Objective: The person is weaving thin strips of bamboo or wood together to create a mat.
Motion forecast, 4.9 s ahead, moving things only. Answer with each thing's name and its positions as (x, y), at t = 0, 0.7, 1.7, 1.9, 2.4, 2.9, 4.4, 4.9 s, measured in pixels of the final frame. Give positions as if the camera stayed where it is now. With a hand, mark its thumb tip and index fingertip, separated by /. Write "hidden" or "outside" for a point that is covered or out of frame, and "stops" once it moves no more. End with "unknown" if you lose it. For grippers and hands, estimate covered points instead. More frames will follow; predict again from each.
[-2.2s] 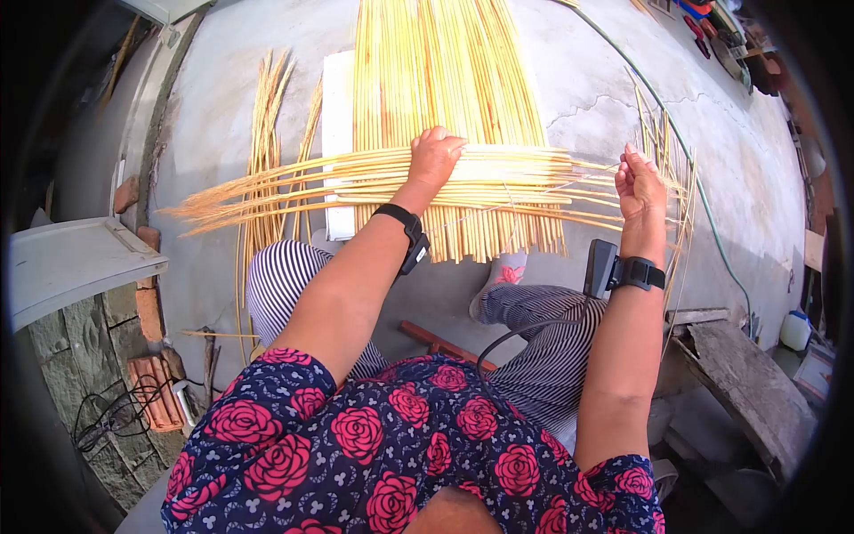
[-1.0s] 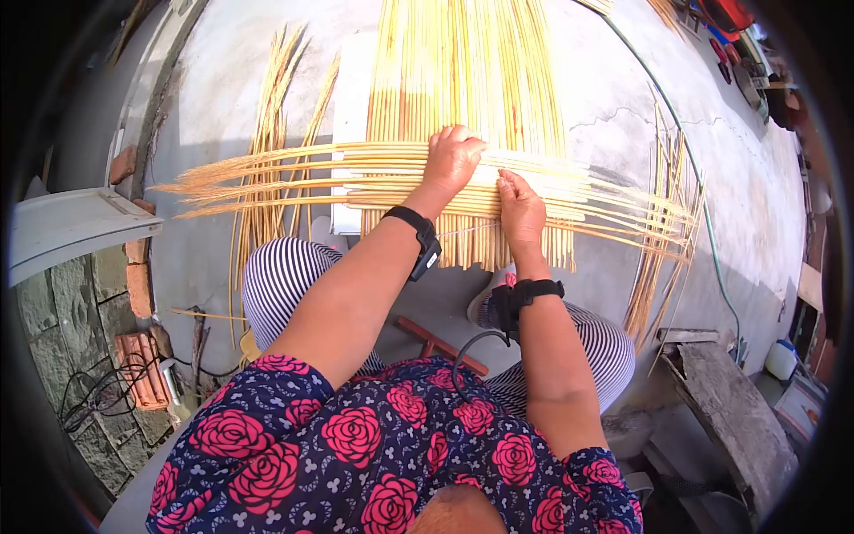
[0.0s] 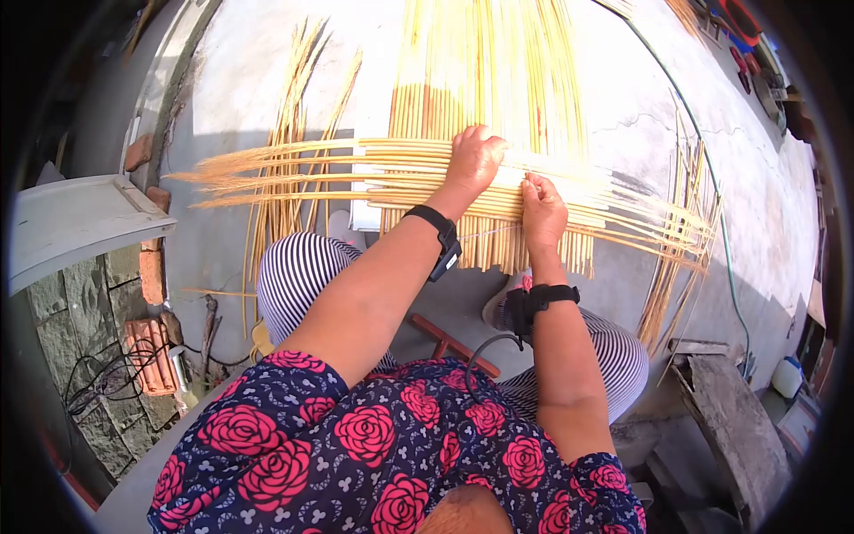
thin white string: (502, 228) (499, 229) (492, 231) (491, 232) (487, 241) (487, 243) (509, 178) (509, 178)
right hand: (526, 183)/(527, 178) (527, 181)/(529, 176) (516, 184)/(516, 178) (515, 185)/(516, 179) (514, 181)/(512, 181) (510, 178)/(510, 178) (508, 173)/(516, 178) (510, 173)/(519, 178)

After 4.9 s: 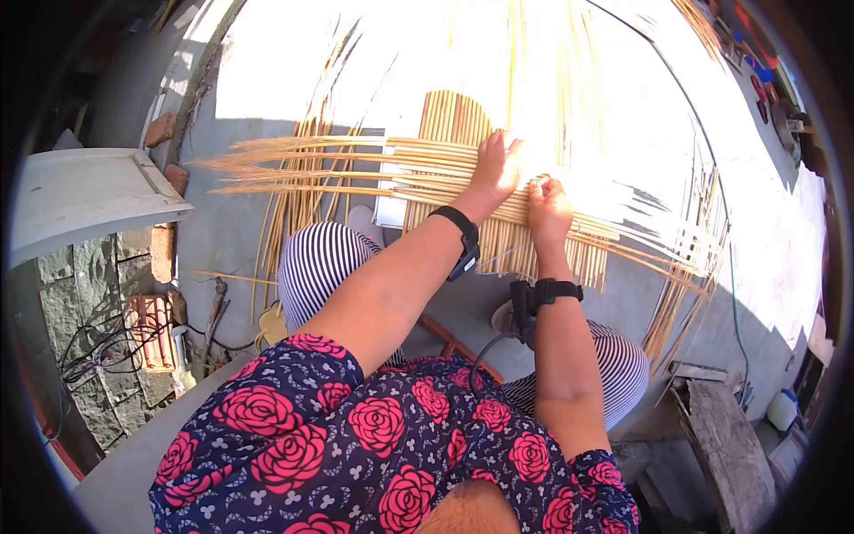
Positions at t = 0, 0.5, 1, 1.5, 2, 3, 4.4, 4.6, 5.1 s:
thin white string: (531, 188) (533, 187) (529, 181) (528, 177) (528, 174) (546, 159) (556, 124) (543, 122) (551, 206)
right hand: (533, 184)/(541, 189) (538, 178)/(536, 182) (535, 166)/(535, 170) (534, 166)/(531, 168) (532, 168)/(529, 168) (549, 154)/(552, 166) outside outside (572, 230)/(575, 226)

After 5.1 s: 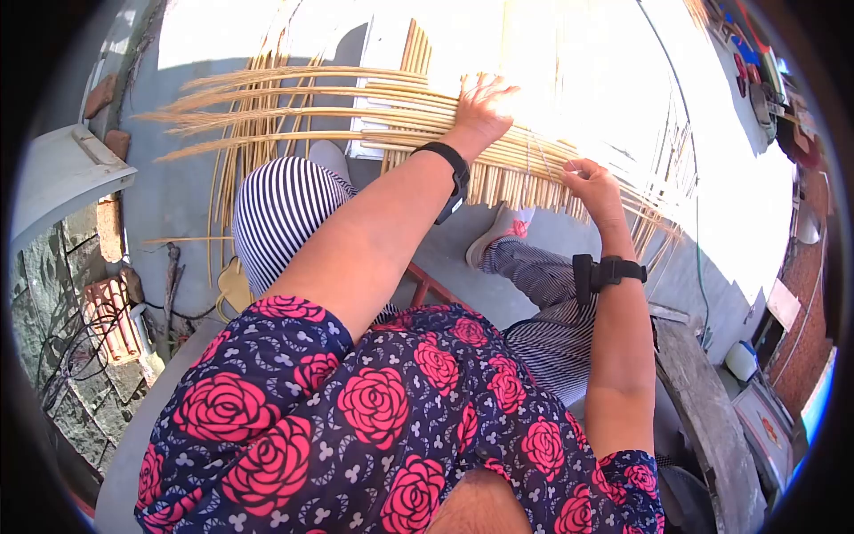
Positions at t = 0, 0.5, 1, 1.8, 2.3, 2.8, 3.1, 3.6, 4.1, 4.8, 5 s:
thin white string: (540, 150) (540, 152) (541, 161) (536, 160) (532, 156) (520, 165) (523, 169) (526, 178) (633, 65) (586, 41) (558, 113)
left hand: (508, 107)/(518, 92) (511, 104)/(516, 97) (517, 108)/(514, 104) (519, 107)/(515, 97) (514, 106)/(512, 97) (513, 105)/(511, 96) (514, 104)/(510, 97) (514, 106)/(511, 101) (514, 105)/(512, 101) (530, 123)/(527, 123) (532, 120)/(531, 113)
right hand: (562, 176)/(564, 172) (555, 180)/(560, 180) (559, 200)/(561, 202) (554, 214)/(554, 209) (560, 195)/(560, 192) (528, 215)/(524, 213) (534, 219)/(530, 220) (533, 226)/(529, 226) (693, 21)/(686, 26) outside (566, 90)/(573, 96)

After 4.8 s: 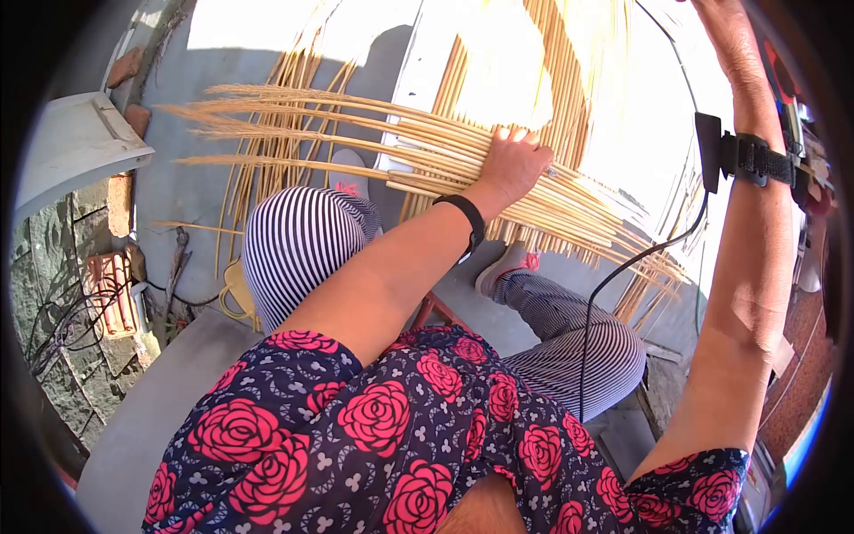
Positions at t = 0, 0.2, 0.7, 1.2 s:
thin white string: (607, 93) (572, 158) (550, 165) (547, 172)
left hand: (543, 165)/(539, 165) (544, 163)/(545, 155) (536, 151)/(535, 146) (531, 152)/(532, 146)
right hand: outside (583, 136)/(588, 142) (551, 168)/(549, 173) (555, 184)/(555, 183)

